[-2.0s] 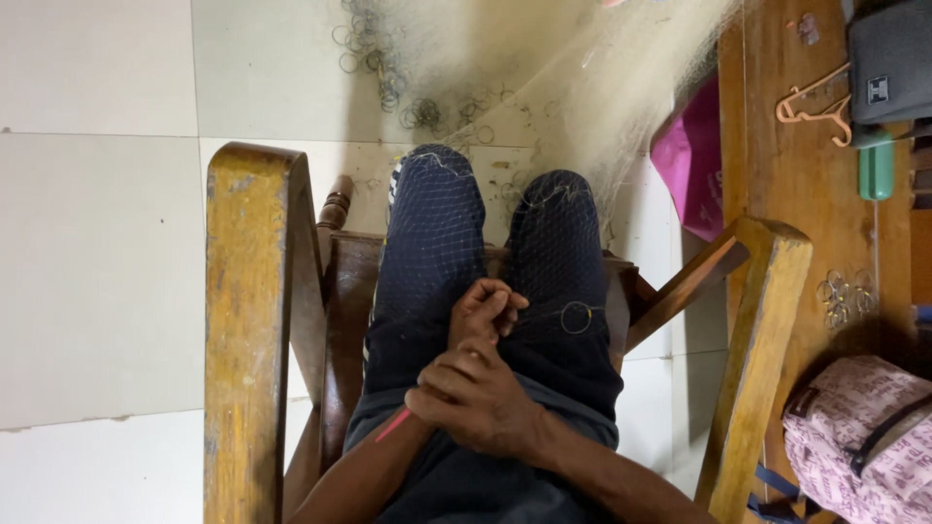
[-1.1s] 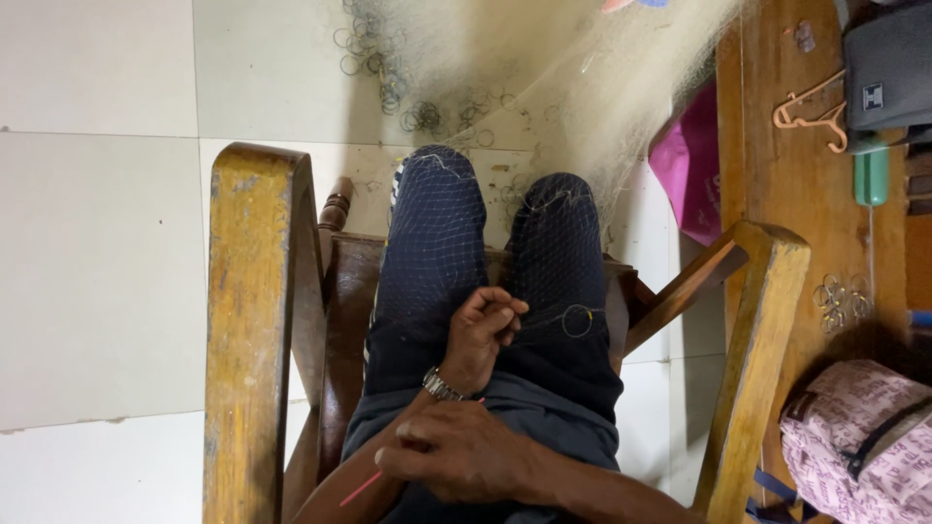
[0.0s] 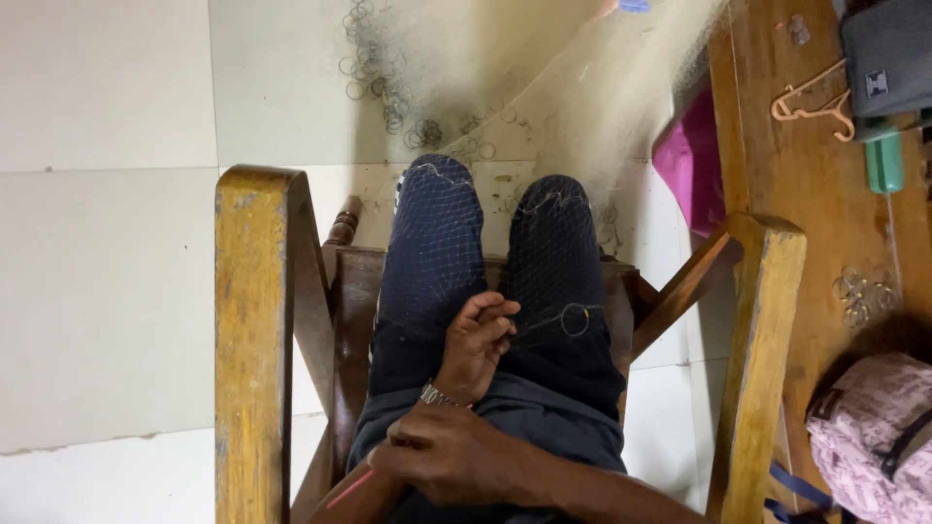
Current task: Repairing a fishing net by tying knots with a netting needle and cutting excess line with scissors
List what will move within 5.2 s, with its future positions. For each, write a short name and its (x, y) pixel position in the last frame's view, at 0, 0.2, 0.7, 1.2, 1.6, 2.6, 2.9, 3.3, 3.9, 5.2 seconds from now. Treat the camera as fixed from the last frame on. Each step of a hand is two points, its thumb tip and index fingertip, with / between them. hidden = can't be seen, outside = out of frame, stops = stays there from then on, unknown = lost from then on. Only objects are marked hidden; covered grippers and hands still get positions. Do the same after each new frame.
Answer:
pink netting needle: (382, 464) (377, 463) (432, 359) (596, 224) (638, 214) (572, 268) (583, 268) (563, 276) (520, 296) (480, 478)
left hand: (509, 321)/(501, 299) (514, 326)/(507, 308) (500, 313)/(508, 309) (508, 307)/(506, 307) (510, 307)/(508, 307) (503, 301)/(504, 304) (505, 300)/(503, 303) (499, 297)/(502, 301) (499, 297)/(502, 301) (506, 320)/(508, 312)
right hand: (390, 451)/(375, 457) (394, 448)/(370, 455) (441, 340)/(424, 350) (595, 218)/(594, 198) (639, 212)/(640, 198) (572, 264)/(553, 266) (581, 271)/(562, 271) (566, 272)/(552, 278) (522, 297)/(516, 290) (474, 477)/(471, 477)

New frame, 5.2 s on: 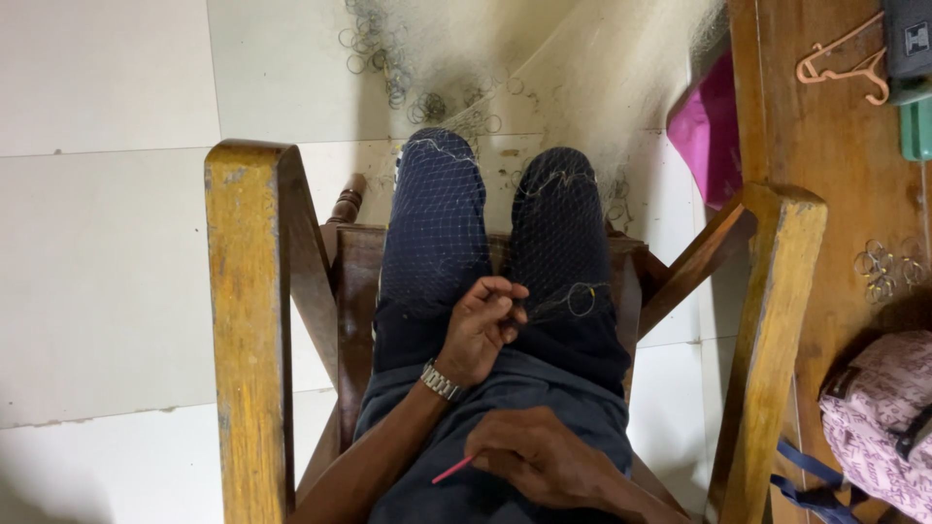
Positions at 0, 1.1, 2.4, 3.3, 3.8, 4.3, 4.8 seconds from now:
pink netting needle: (478, 457) (579, 274) (548, 77) (651, 164) (635, 155) (611, 168) (622, 191)
translucent fishing net with rings: (536, 223) (530, 226) (525, 225) (555, 217) (546, 226) stops
left hand: (508, 299)/(509, 291) (506, 287)/(509, 292) (507, 290)/(509, 292) (508, 262)/(509, 252) (517, 302)/(516, 287) (533, 282)/(517, 266) (526, 289)/(513, 285)
right hand: (472, 456)/(469, 456) (589, 272)/(570, 272) (547, 73)/(532, 79) (651, 156)/(651, 155) (631, 150)/(630, 152) (608, 162)/(607, 162) (621, 185)/(619, 181)

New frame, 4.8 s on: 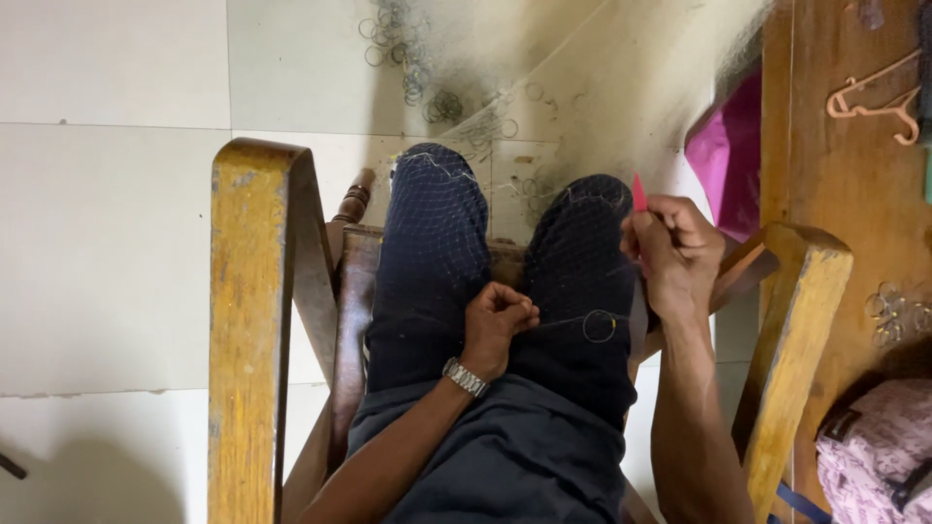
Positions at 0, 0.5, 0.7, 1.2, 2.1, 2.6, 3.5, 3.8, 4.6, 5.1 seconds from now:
pink netting needle: (641, 221) (674, 254) (673, 254) (580, 368) (618, 366) (629, 373) (821, 284) (837, 293) (630, 291) (577, 263)
translucent fishing net with rings: (550, 246) (541, 251) (539, 249) (537, 248) (551, 245) (549, 249) (534, 248) (537, 246) (537, 247) (523, 249)
left hand: (530, 307)/(517, 301) (530, 322)/(525, 308) (521, 313)/(522, 300) (539, 313)/(540, 309) (535, 304)/(518, 322) (537, 304)/(520, 322) (521, 302)/(513, 309) (520, 300)/(513, 305) (543, 318)/(529, 321) (536, 319)/(527, 318)
right hand: (640, 216)/(638, 211) (669, 255)/(675, 242) (669, 256)/(675, 245) (576, 383)/(574, 360) (627, 377)/(616, 372) (627, 377)/(633, 377) (821, 289)/(848, 258) (780, 306)/(789, 280) (656, 312)/(639, 288) (591, 290)/(591, 266)

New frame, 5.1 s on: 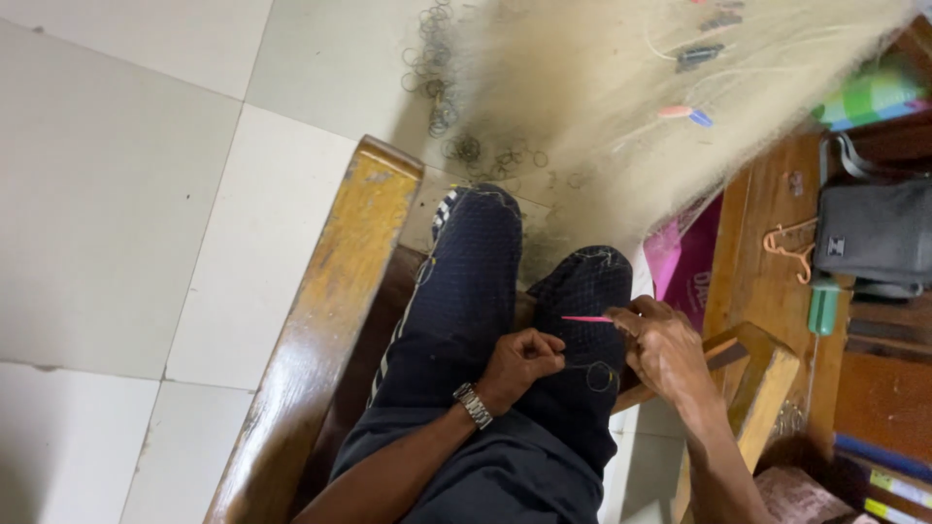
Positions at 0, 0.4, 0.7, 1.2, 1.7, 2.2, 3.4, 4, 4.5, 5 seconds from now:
pink netting needle: (604, 319) (594, 315) (553, 326) (512, 354) (382, 479) hidden hidden hidden (363, 493) (331, 488)
left hand: (563, 362)/(553, 359) (562, 364)/(553, 359) (566, 372)/(557, 367) (548, 353)/(544, 346) (550, 335)/(542, 327) (555, 334)/(543, 324) (548, 329)/(535, 319) (547, 332)/(545, 325) (554, 336)/(548, 329) (557, 335)/(551, 329)
right hand: (615, 345)/(616, 324) (608, 332)/(607, 327) (559, 325)/(550, 318) (523, 344)/(518, 336) (407, 475)/(384, 464) (403, 493)/(355, 470) (436, 360)/(441, 335) (389, 512)/(371, 493) (390, 515)/(361, 474) (360, 514)/(344, 469)

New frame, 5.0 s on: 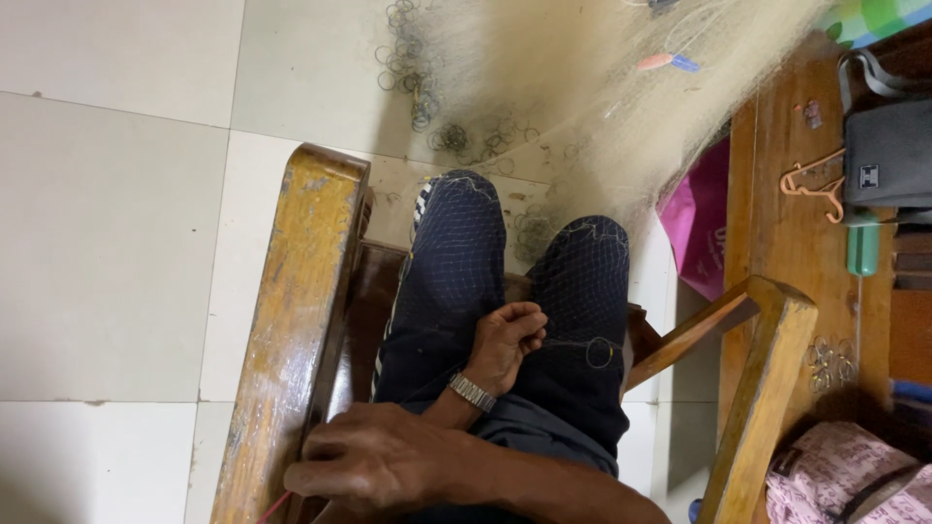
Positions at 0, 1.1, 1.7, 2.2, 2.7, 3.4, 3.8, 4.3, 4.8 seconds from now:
pink netting needle: (282, 501) (573, 309) (572, 331) (556, 323) (528, 286) (399, 430) (354, 468) (290, 522) (284, 522)
left hand: (546, 318)/(540, 313) (541, 324)/(538, 319) (540, 323)/(533, 317) (538, 314)/(532, 311) (534, 310)/(533, 304) (536, 317)/(536, 315) (543, 325)/(540, 326) (539, 327)/(535, 328) (534, 325)/(523, 326)
right hand: outside/(302, 480) (587, 317)/(574, 308) (589, 339)/(580, 325) (568, 332)/(562, 320) (539, 297)/(537, 284) (460, 364)/(442, 367) (349, 490)/(327, 488) outside/(297, 515) outside

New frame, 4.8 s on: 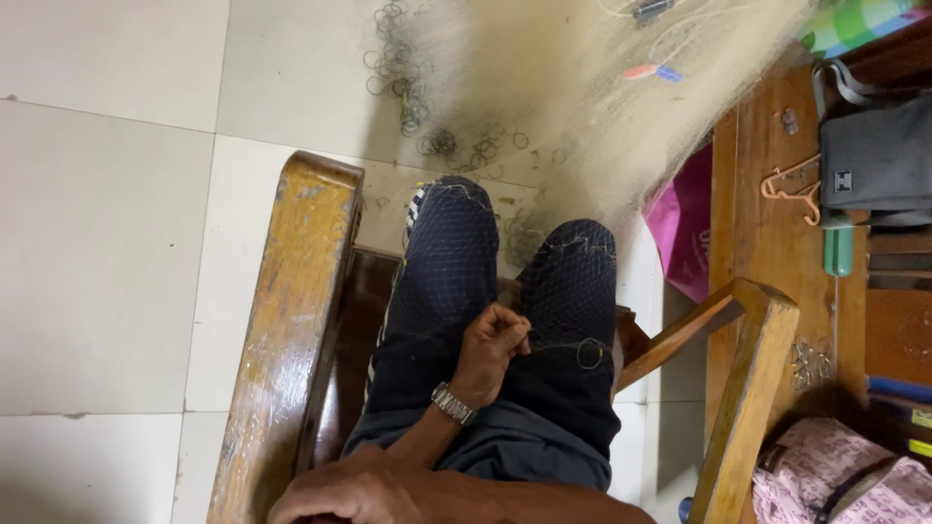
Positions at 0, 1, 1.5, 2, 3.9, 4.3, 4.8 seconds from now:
pink netting needle: outside outside (255, 504) (579, 295) hidden (423, 437) (453, 435)
translucent fishing net with rings: (548, 279) (553, 277) (554, 280) (547, 273) (562, 280) (558, 276) (574, 274)
left hand: (527, 325)/(516, 326) (528, 340)/(521, 328) (520, 326)/(523, 333) (517, 305)/(517, 312) (539, 337)/(536, 325) (533, 325)/(525, 306) (546, 307)/(535, 306)
right hand: outside outside (280, 504)/(274, 507) (596, 297)/(578, 289) outside (427, 443)/(409, 435) (495, 422)/(465, 415)

